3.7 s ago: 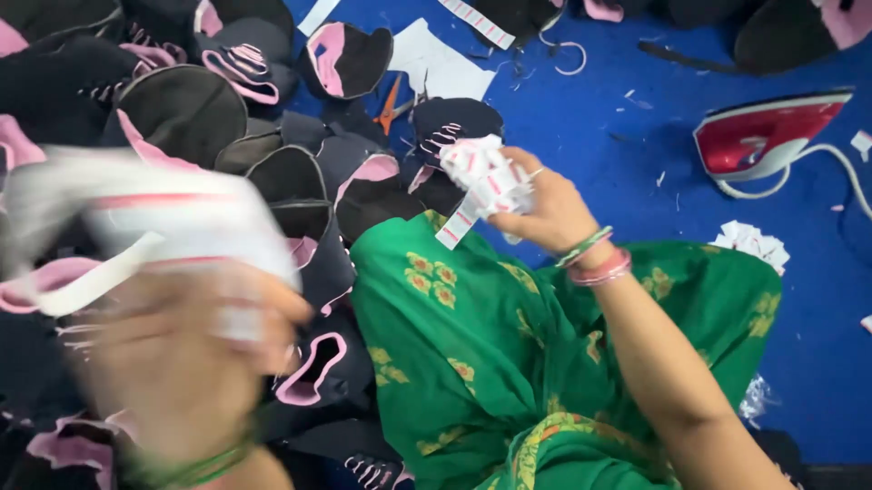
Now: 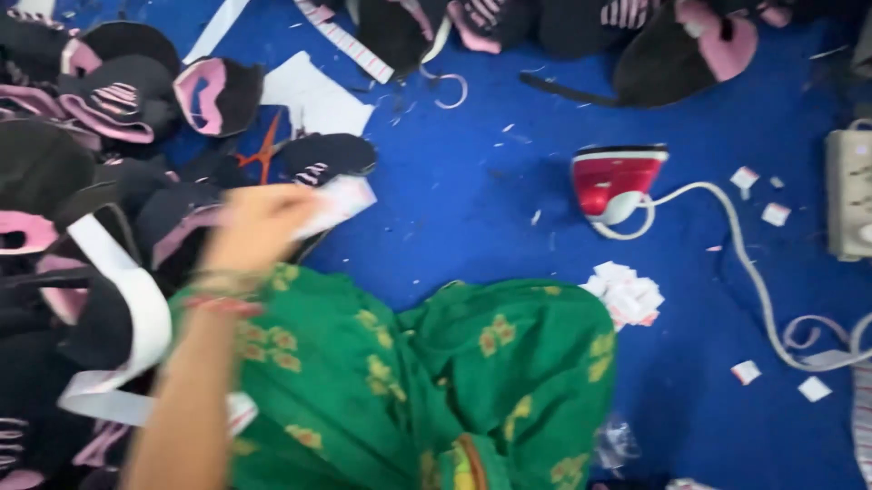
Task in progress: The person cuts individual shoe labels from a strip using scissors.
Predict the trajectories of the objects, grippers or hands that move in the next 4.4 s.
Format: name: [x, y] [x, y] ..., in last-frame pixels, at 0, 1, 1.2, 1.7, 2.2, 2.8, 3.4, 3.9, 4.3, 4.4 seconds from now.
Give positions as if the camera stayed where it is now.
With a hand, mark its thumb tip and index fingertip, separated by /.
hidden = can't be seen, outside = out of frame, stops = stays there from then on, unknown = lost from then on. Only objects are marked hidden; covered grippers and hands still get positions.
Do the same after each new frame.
black-handled scissors: hidden [486, 265] [488, 262] [420, 313] [421, 295] [449, 257] [406, 273] [460, 252] [467, 242] [467, 241]
long white and red label strip: [150, 327] [52, 397] [56, 410] [120, 432] [124, 426] [124, 414] [104, 416] [131, 398] [227, 246] [277, 286]
left hand: [299, 209]/[302, 205] [350, 311]/[366, 306] [359, 310]/[374, 304] [368, 233]/[369, 229] [382, 244]/[384, 241] [371, 256]/[374, 249] [376, 233]/[378, 222] [402, 311]/[403, 301] [264, 264]/[273, 239] [285, 252]/[300, 224]
right hand: outside/[855, 393] [423, 329]/[438, 312] [429, 326]/[443, 310] [428, 348]/[416, 338] [413, 335]/[421, 336] [448, 283]/[435, 294] [403, 314]/[404, 318] [434, 290]/[442, 288] [443, 280]/[449, 280] [442, 283]/[448, 282]

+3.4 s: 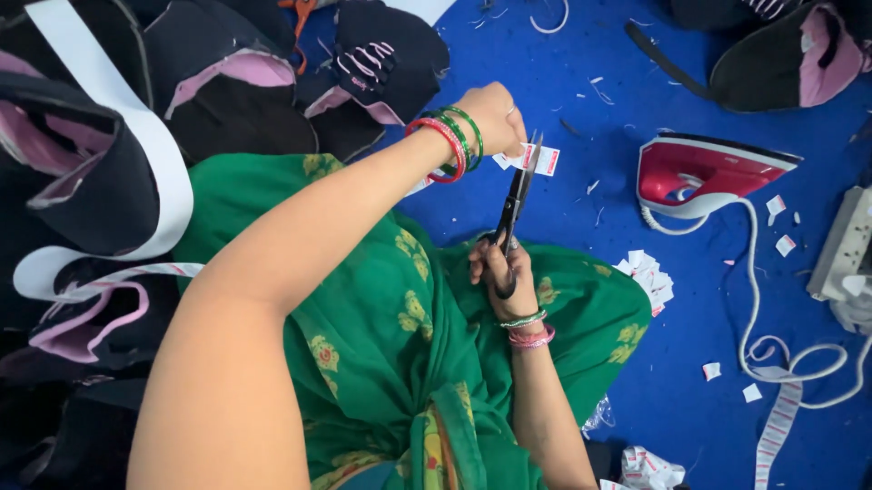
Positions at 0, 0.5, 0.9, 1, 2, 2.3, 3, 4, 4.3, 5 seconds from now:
black-handled scissors: [514, 208] [570, 213] [581, 207] [582, 206] [516, 210] [533, 210] [506, 212] [511, 215] [510, 212] [504, 214]
long white and red label strip: [174, 204] [197, 198] [368, 90] [393, 158] [318, 40] [325, 36] [318, 38] [328, 57] [326, 54] [321, 51]
left hand: [516, 155]/[521, 145] [496, 242]/[497, 233] [426, 130]/[440, 108] [451, 129]/[474, 107] [508, 155]/[510, 151] [508, 194]/[508, 190] [501, 152]/[504, 150] [503, 148]/[504, 145] [503, 158]/[503, 155] [497, 143]/[499, 140]
right hand: [494, 245]/[485, 249] [524, 236]/[532, 238] [536, 231]/[541, 234] [535, 233]/[539, 235] [508, 246]/[493, 251] [513, 235]/[505, 243] [506, 245]/[483, 250] [524, 245]/[492, 252] [496, 247]/[490, 254] [516, 243]/[484, 248]

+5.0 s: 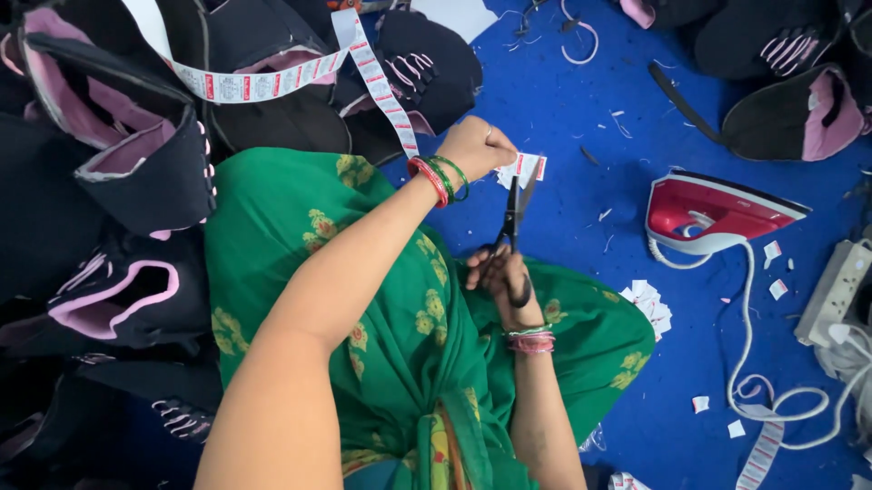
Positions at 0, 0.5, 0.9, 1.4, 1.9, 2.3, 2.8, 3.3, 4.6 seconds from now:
black-handled scissors: [512, 225] [525, 224] [551, 218] [513, 220] [580, 238] [589, 234] [519, 217] [520, 217] [526, 220]
long white and red label strip: [352, 41] [351, 43] [353, 42] [355, 39] [355, 41] [353, 43] [351, 45] [354, 42] [365, 55]
left hand: [513, 154]/[515, 152] [511, 180]/[512, 174] [516, 182]/[514, 174] [515, 165]/[518, 161] [515, 211]/[510, 212] [517, 199]/[518, 196] [520, 163]/[525, 160] [517, 169]/[519, 165] [519, 179]/[523, 177]
right hand: [522, 254]/[489, 256] [506, 249]/[495, 256] [553, 250]/[523, 253] [499, 257]/[489, 263] [552, 245]/[543, 250] [555, 243]/[545, 250] [513, 251]/[494, 251] [502, 249]/[498, 256] [508, 249]/[498, 259]

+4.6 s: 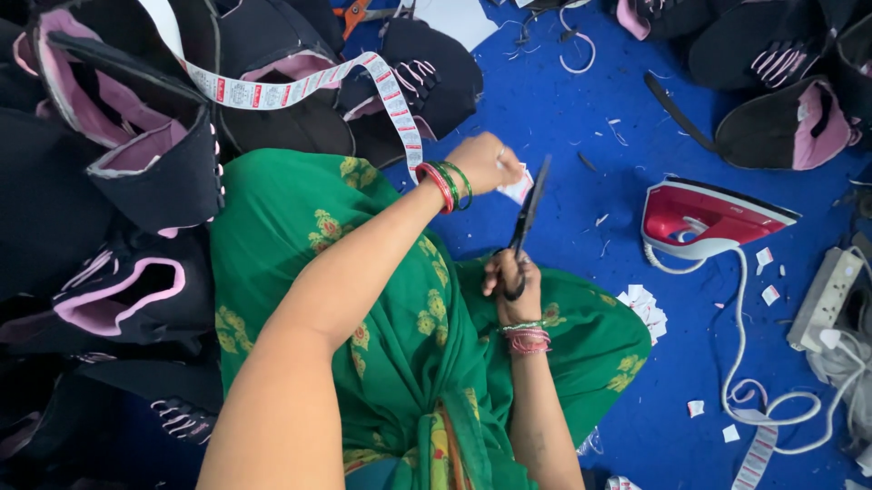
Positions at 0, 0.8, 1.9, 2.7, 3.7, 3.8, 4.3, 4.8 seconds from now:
black-handled scissors: [525, 223] [518, 223] [513, 226] [573, 234] [538, 228] [561, 232] [519, 233] [518, 228]
long white and red label strip: [368, 60] [356, 69] [329, 86] [335, 86] [337, 88] [339, 93] [325, 104] [327, 104]
left hand: [517, 183]/[521, 181] [521, 167]/[523, 166] [515, 164]/[517, 162] [511, 235]/[510, 234] [516, 205]/[515, 202] [516, 238]/[514, 234] [518, 170]/[519, 168] [517, 178]/[519, 177]
right hand: [507, 252]/[496, 262] [516, 254]/[491, 258] [520, 258]/[486, 262] [532, 249]/[527, 257] [517, 254]/[501, 262] [532, 255]/[523, 259] [524, 262]/[493, 265] [499, 265]/[493, 270]

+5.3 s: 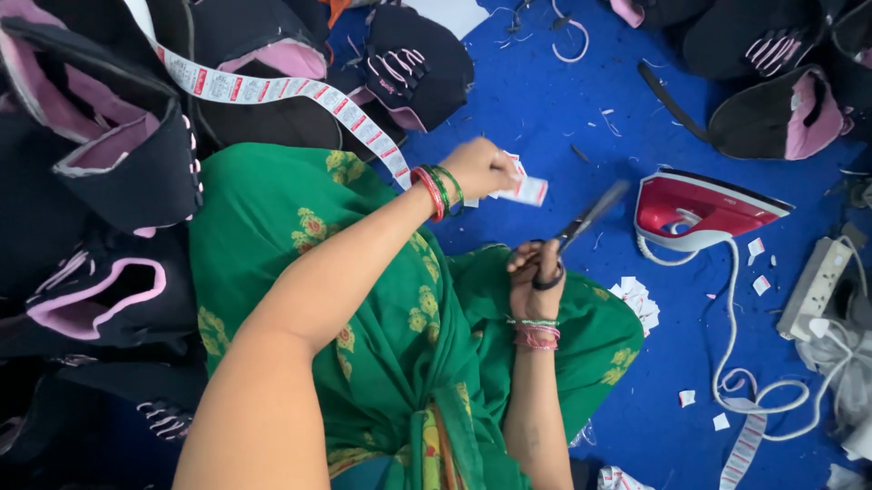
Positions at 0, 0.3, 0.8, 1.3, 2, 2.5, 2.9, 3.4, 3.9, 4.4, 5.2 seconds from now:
black-handled scissors: [572, 231] [510, 224] [528, 222] [542, 219] [528, 218] [541, 220] [510, 218] [535, 218] [521, 222] [504, 215] [512, 225]
long white and red label strip: [316, 90] [318, 90] [321, 88] [314, 98] [310, 99] [305, 123] [302, 120] [300, 119] [289, 131] [286, 135] [283, 124]
left hand: [515, 191]/[511, 190] [517, 164]/[516, 161] [519, 189]/[517, 185] [514, 161]/[517, 160] [515, 175]/[513, 174] [516, 155]/[517, 150] [513, 157]/[520, 154] [514, 191]/[516, 188] [508, 149]/[511, 144] [505, 168]/[507, 164] [511, 159]/[512, 158]
right hand: [553, 246]/[533, 247] [514, 255]/[486, 256] [509, 247]/[497, 253] [547, 250]/[513, 251] [508, 248]/[497, 255] [549, 251]/[514, 253] [499, 255]/[482, 256] [509, 244]/[498, 248] [532, 253]/[494, 251] [489, 254]/[479, 256] [519, 257]/[487, 259]

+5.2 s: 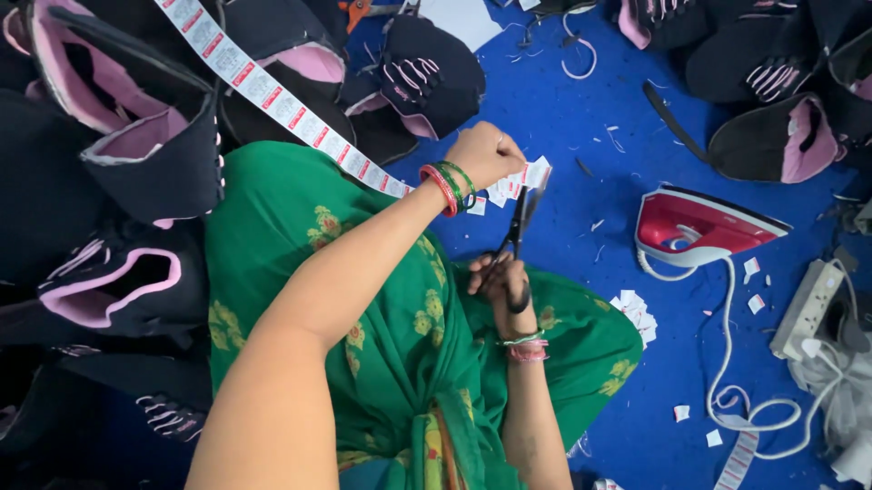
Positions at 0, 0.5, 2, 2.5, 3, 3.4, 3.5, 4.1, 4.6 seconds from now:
black-handled scissors: [516, 229] [515, 226] [563, 236] [516, 232] [515, 232] [550, 232] [567, 242] [513, 229] [537, 230]
long white and red label strip: [293, 116] [292, 113] [292, 123] [357, 163] [373, 163] [382, 173] [384, 182] [372, 162] [370, 159]
left hand: [519, 163]/[520, 162] [522, 177]/[521, 173] [519, 228]/[517, 225] [520, 166]/[519, 162] [519, 181]/[521, 178] [513, 225]/[512, 224] [505, 243]/[504, 244] [520, 176]/[516, 173] [519, 198]/[516, 192]
right hand: [522, 261]/[490, 261] [493, 260]/[487, 266] [529, 257]/[521, 261] [520, 262]/[491, 263] [493, 263]/[487, 270] [521, 255]/[511, 261] [526, 255]/[527, 261] [504, 262]/[486, 261] [511, 254]/[498, 259]

